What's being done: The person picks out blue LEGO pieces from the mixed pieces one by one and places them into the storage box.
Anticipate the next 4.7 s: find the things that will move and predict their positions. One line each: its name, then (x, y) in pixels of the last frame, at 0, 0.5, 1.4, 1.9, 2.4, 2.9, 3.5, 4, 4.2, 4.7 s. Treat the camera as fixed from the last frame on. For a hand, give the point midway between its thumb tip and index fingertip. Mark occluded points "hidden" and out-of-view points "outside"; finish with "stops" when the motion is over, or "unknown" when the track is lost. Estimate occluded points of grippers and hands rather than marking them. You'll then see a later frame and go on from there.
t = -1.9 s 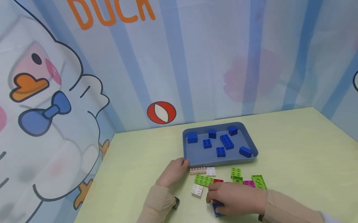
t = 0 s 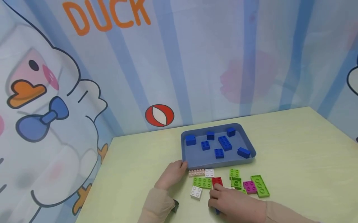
blue LEGO brick: (218, 210) (218, 210) (218, 195) (214, 178) (207, 166) (198, 159) (194, 157) (193, 159) (192, 160) (191, 162)
right hand: (209, 206) (209, 205) (212, 191) (209, 175) (202, 165) (194, 158) (191, 154) stops

